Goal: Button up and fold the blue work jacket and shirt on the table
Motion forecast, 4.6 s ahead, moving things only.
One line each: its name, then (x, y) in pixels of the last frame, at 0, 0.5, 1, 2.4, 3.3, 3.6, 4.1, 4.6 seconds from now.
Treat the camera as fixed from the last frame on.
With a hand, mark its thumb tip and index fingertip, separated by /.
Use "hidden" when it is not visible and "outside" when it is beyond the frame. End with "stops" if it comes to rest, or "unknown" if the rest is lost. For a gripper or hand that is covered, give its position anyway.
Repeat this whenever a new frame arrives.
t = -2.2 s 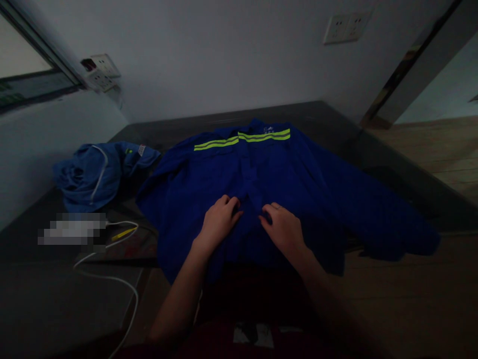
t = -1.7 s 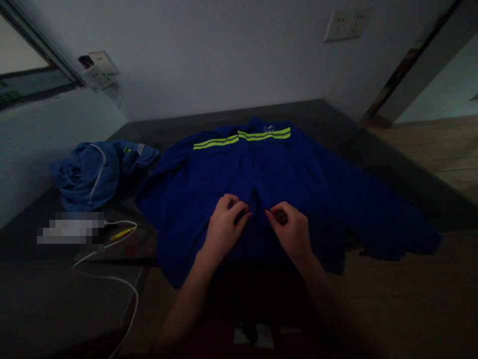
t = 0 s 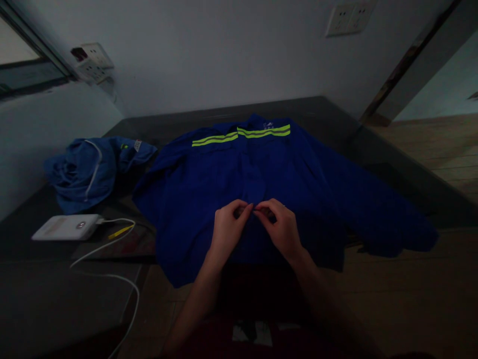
left hand: (253, 205)/(252, 211) (250, 206)/(249, 209) (250, 209)/(249, 202) (250, 218)/(253, 209) (245, 232)/(243, 218) (250, 237)/(251, 225) (237, 265)/(247, 256) (237, 250)/(247, 245)
right hand: (257, 211)/(255, 211) (256, 211)/(254, 210) (254, 214)/(255, 211) (256, 213)/(259, 216) (259, 204)/(259, 204) (244, 273)/(253, 245) (272, 251)/(271, 231) (282, 257)/(280, 233)

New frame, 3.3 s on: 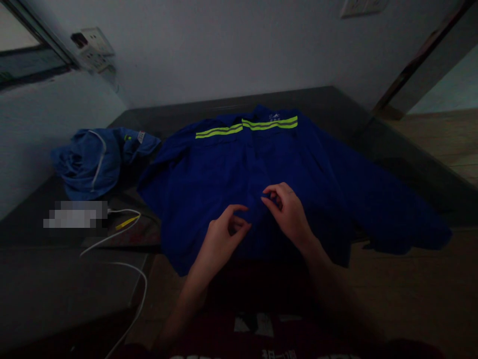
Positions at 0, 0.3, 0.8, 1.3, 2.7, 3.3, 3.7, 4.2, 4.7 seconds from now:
left hand: (250, 225)/(248, 211) (255, 230)/(256, 219) (241, 257)/(252, 248) (242, 242)/(252, 238) (271, 255)/(269, 260) (260, 254)/(259, 257) (263, 256)/(262, 248) (261, 260)/(265, 248) unknown
right hand: (264, 197)/(265, 197) (249, 265)/(258, 238) (277, 245)/(277, 225) (287, 251)/(286, 227) (307, 237)/(310, 239) (286, 232)/(288, 234) (290, 230)/(287, 229) (275, 239)/(281, 239) (274, 239)/(277, 240)

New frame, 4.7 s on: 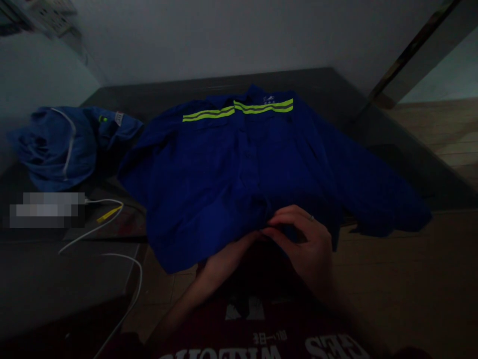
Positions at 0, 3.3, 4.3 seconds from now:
right hand: (265, 227)/(268, 227) (260, 220)/(265, 225) (266, 215)/(269, 232)

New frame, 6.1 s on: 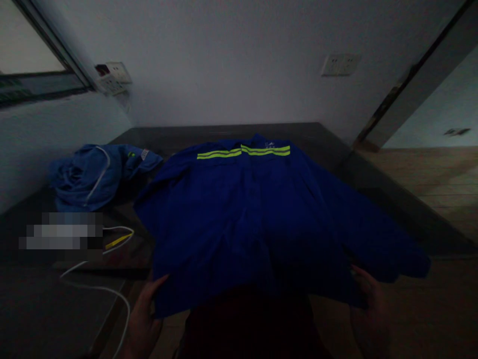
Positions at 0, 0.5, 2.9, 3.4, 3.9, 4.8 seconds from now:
dark blue work jacket with reflective stripe: (249, 207) (252, 170) hidden (248, 182) (252, 185) (239, 182)
left hand: (163, 300)/(166, 279) (129, 147)/(131, 134) unknown
right hand: (346, 292)/(350, 271) (388, 154)/(372, 152) unknown

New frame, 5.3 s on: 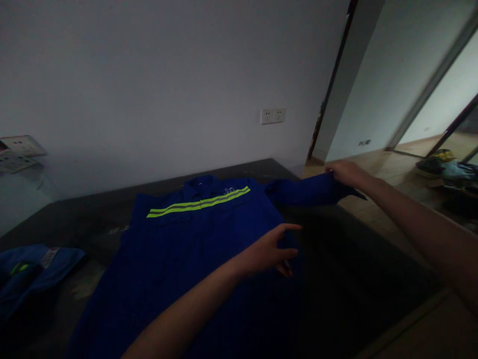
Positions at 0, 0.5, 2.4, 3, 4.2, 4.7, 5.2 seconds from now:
dark blue work jacket with reflective stripe: (203, 264) (205, 262) hidden (211, 248) (219, 234) stops
left hand: (301, 256)/(300, 227) (322, 298)/(327, 275) (235, 185)/(236, 181) (235, 183)/(238, 179) (130, 213)/(140, 218) (161, 206)/(160, 200) (155, 205)/(155, 208)
right hand: (332, 173)/(326, 177) (302, 196)/(296, 183) unknown

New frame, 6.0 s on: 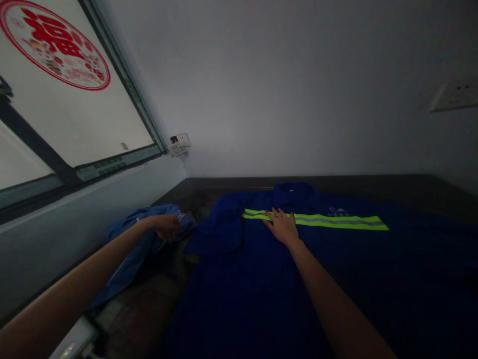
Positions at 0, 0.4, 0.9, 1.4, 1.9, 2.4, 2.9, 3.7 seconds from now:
dark blue work jacket with reflective stripe: (310, 271) (308, 269) (306, 274) (300, 282) (281, 289) (269, 291) (288, 290) (302, 282)
left hand: (185, 229)/(181, 231) (211, 222)/(212, 217) (206, 215)/(207, 212) (128, 215)/(128, 207) (140, 222)/(142, 214) (136, 178)/(137, 180) (184, 160)/(192, 154) (230, 222)/(232, 213)
right hand: (264, 220)/(265, 211) (264, 220)/(266, 212) (264, 221)/(265, 212) (266, 221)/(266, 213) (221, 226)/(220, 221) (216, 233)/(218, 218) unknown

